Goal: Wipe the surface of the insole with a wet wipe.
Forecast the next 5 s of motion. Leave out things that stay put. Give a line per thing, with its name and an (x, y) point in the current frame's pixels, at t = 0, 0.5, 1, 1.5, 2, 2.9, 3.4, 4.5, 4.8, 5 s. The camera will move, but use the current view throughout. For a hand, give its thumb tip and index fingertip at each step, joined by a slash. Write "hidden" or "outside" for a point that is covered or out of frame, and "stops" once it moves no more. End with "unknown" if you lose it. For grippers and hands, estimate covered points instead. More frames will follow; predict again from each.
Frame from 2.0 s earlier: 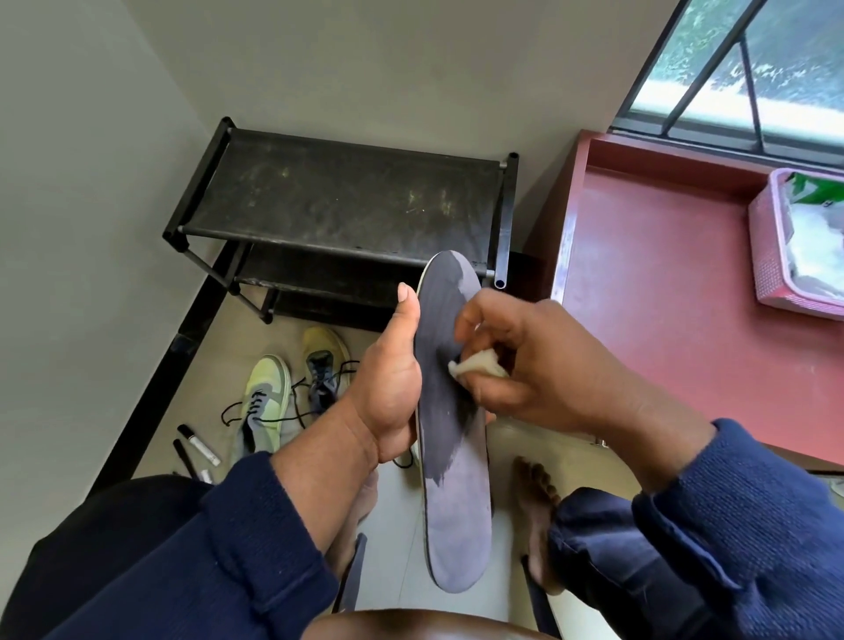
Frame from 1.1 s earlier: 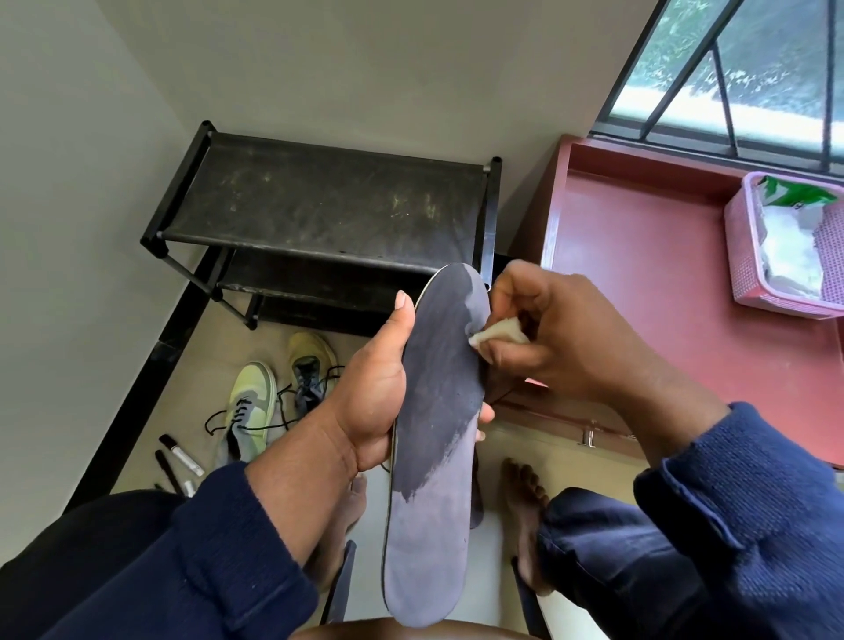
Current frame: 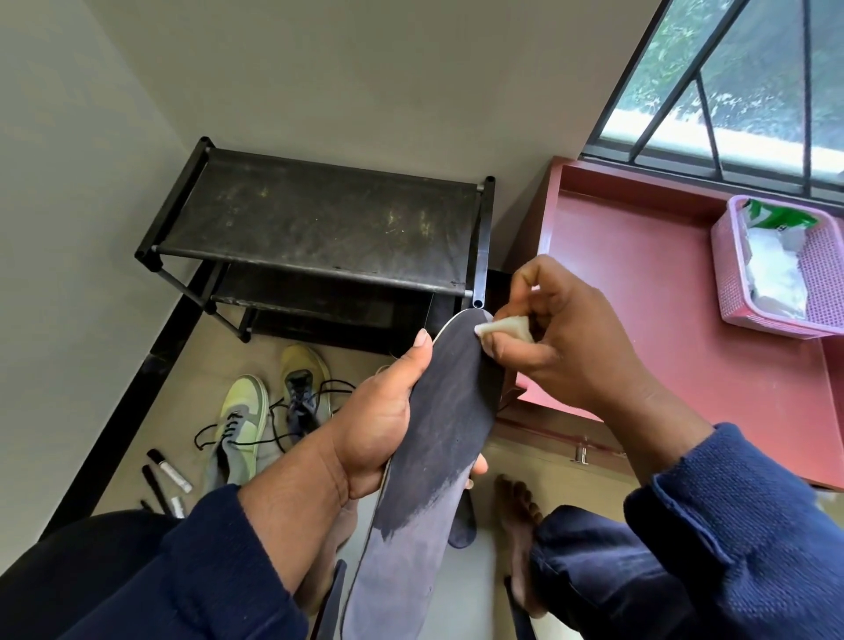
smooth grey insole: (427, 472) (431, 471) (418, 456) (419, 467) (392, 393) (437, 487) (431, 435) (432, 438) (435, 440) (439, 459)
folded white wet wipe: (505, 329) (517, 316) (502, 338) (516, 317) (483, 363) (501, 359) (511, 357) (473, 350) (468, 366) (509, 333)
left hand: (436, 334)/(503, 381) (440, 337)/(500, 385) (415, 318)/(488, 353) (430, 332)/(493, 376) (300, 293)/(401, 302) (474, 369)/(481, 395) (449, 357)/(486, 375) (423, 338)/(497, 364) (436, 341)/(511, 383) (467, 372)/(516, 405)
right hand: (485, 339)/(518, 311) (503, 325)/(531, 300) (482, 349)/(513, 325) (493, 328)/(526, 311) (477, 368)/(483, 334) (510, 413)/(505, 396) (499, 365)/(487, 294) (454, 355)/(443, 349) (450, 369)/(437, 368) (492, 337)/(480, 334)

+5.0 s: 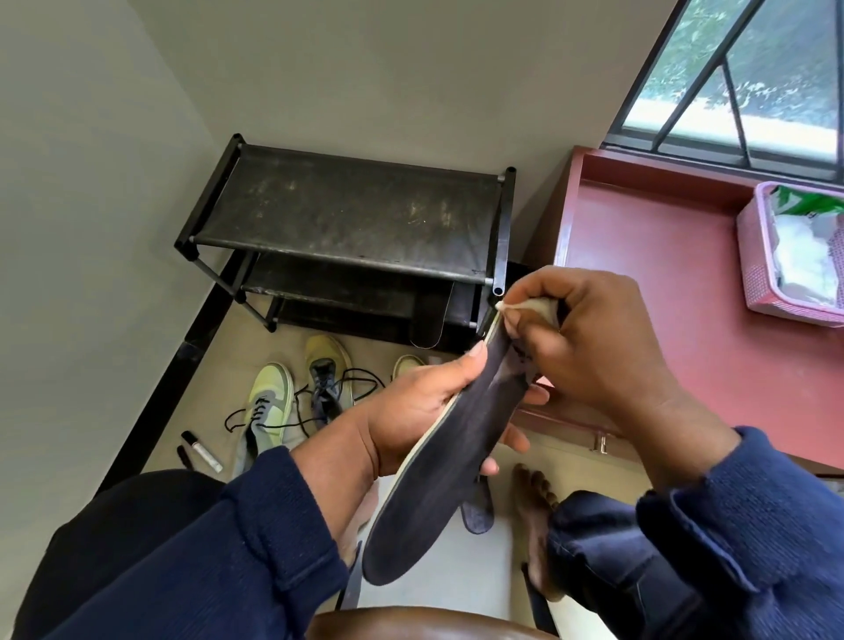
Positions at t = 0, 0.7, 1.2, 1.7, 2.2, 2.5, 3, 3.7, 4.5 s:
smooth grey insole: (462, 429) (456, 437) (442, 411) (446, 412) (445, 417) (438, 408) (437, 418) (450, 422) (462, 425)
folded white wet wipe: (530, 309) (540, 310) (491, 345) (523, 318) (534, 319) (507, 361) (521, 335) (537, 309) (568, 297)
left hand: (489, 346)/(536, 381) (488, 350)/(533, 378) (457, 316)/(519, 354) (459, 314)/(518, 338) (465, 322)/(494, 311) (444, 310)/(472, 284) (459, 315)/(487, 289) (480, 332)/(506, 299) (486, 345)/(506, 305)
right hand: (514, 313)/(501, 309) (523, 314)/(512, 311) (479, 349)/(461, 345) (515, 321)/(498, 320) (516, 326)/(508, 324) (494, 378)/(485, 373) (502, 345)/(498, 340) (519, 308)/(518, 304) (555, 294)/(555, 291)

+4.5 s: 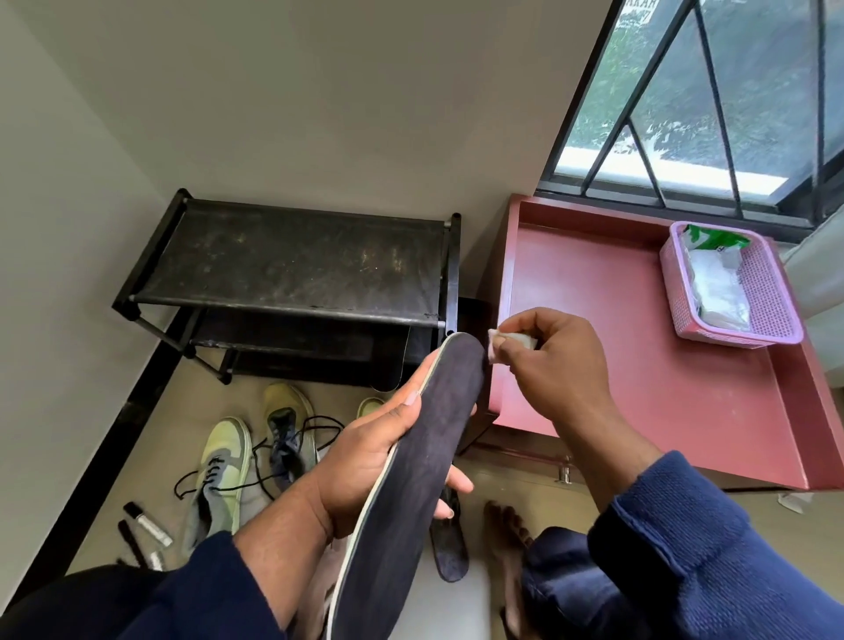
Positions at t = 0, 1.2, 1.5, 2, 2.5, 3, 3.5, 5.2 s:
smooth grey insole: (411, 486) (381, 440) (370, 428) (351, 370) (403, 366) (310, 415) (343, 361) (349, 355)
folded white wet wipe: (509, 343) (435, 425) (366, 547) (480, 440) (475, 416) (471, 394) (447, 375) hidden
left hand: (430, 401)/(449, 357) (369, 373)/(399, 346) (346, 361)/(407, 368) (341, 379)/(297, 330) (293, 407)/(309, 416) (290, 452)/(291, 459) (344, 399)/(344, 403) unknown
right hand: (497, 341)/(496, 338) (421, 419)/(417, 421) (358, 559)/(335, 550) (455, 391)/(464, 425) (496, 340)/(502, 372) (469, 405)/(458, 374) (445, 381)/(438, 360) unknown

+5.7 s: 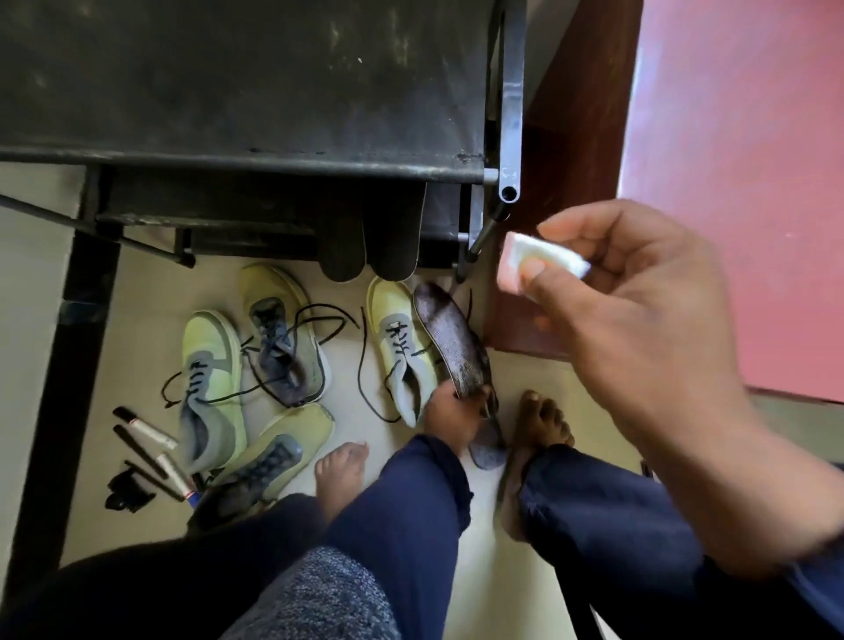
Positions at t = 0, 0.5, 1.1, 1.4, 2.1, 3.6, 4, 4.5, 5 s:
folded white wet wipe: (538, 263) (585, 384) outside hidden outside outside outside outside outside
black-and-white patterned insole: (452, 343) (445, 360) outside (445, 572) (497, 626) outside outside outside outside
left hand: (463, 403)/(457, 412) (491, 503)/(461, 449) unknown
right hand: (524, 264)/(534, 239) (554, 416)/(588, 328) outside unknown

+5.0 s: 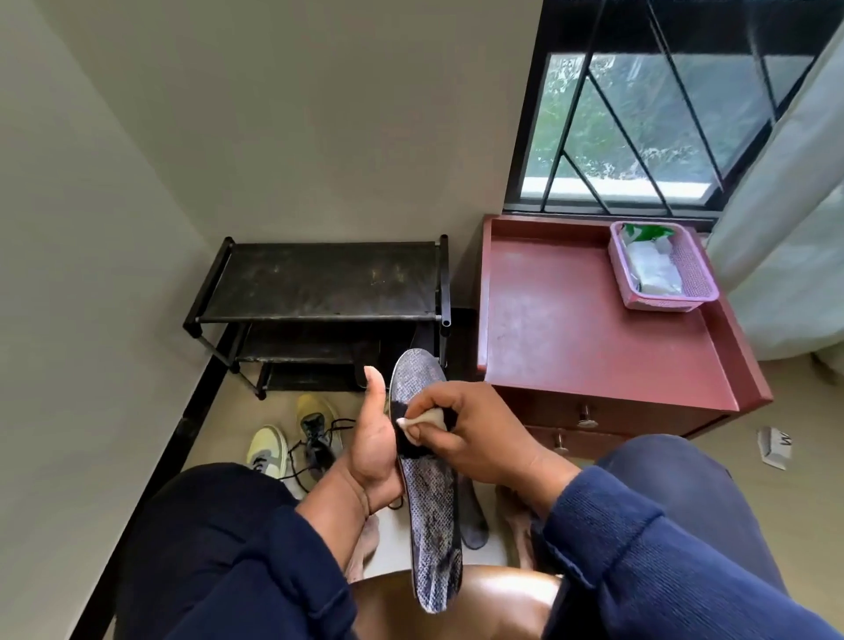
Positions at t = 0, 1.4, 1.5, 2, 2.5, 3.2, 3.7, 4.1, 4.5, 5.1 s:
folded white wet wipe: (423, 421) (447, 393) (434, 421) (447, 394) (470, 375) (460, 383) (450, 395) (450, 399) (443, 403) (449, 394)
black-and-white patterned insole: (427, 475) (434, 501) (433, 501) (429, 503) (433, 498) (435, 493) (434, 458) (428, 458) (429, 464) (435, 470)
left hand: (374, 368)/(458, 396) (405, 380)/(469, 408) (395, 383)/(470, 406) (404, 383)/(474, 416) (413, 383)/(476, 426) (409, 379)/(471, 410) (395, 378)/(426, 359) (367, 370)/(413, 357) (374, 372)/(421, 364) (386, 377)/(430, 372)
right hand: (414, 427)/(409, 421) (435, 396)/(428, 394) (423, 422)/(416, 421) (437, 394)/(431, 395) (457, 373)/(452, 371) (447, 381)/(444, 382) (435, 398)/(438, 395) (438, 400)/(431, 397) (432, 406)/(426, 404) (438, 395)/(430, 393)

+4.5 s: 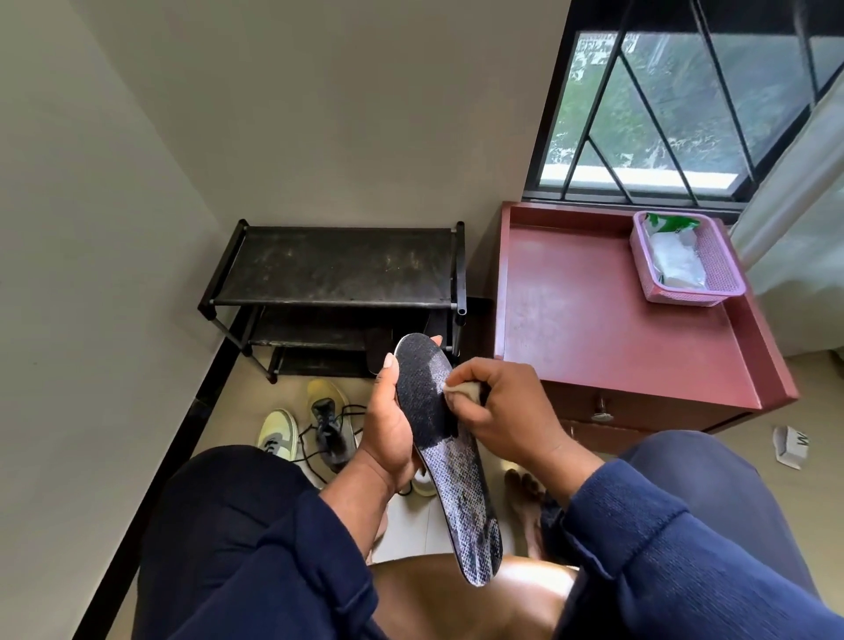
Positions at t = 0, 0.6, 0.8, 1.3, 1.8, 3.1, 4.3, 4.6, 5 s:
folded white wet wipe: (463, 392) (469, 383) (468, 382) (462, 384) (480, 371) (463, 433) (467, 372) (462, 379) (463, 381)
black-and-white patterned insole: (447, 453) (453, 459) (453, 459) (453, 465) (454, 473) (438, 415) (459, 405) (459, 413) (458, 423)
left hand: (393, 359)/(440, 352) (406, 364)/(449, 361) (407, 362)/(450, 360) (413, 365)/(452, 366) (423, 367)/(467, 376) (386, 348)/(431, 338) (434, 367)/(495, 384) (439, 368)/(498, 387) (476, 428)/(498, 397)
right hand: (452, 394)/(446, 392) (458, 384)/(451, 381) (457, 382)/(450, 380) (452, 384)/(445, 381) (466, 369)/(461, 367) (465, 443)/(452, 433) (450, 372)/(462, 346) (448, 382)/(456, 352) (449, 382)/(462, 352)

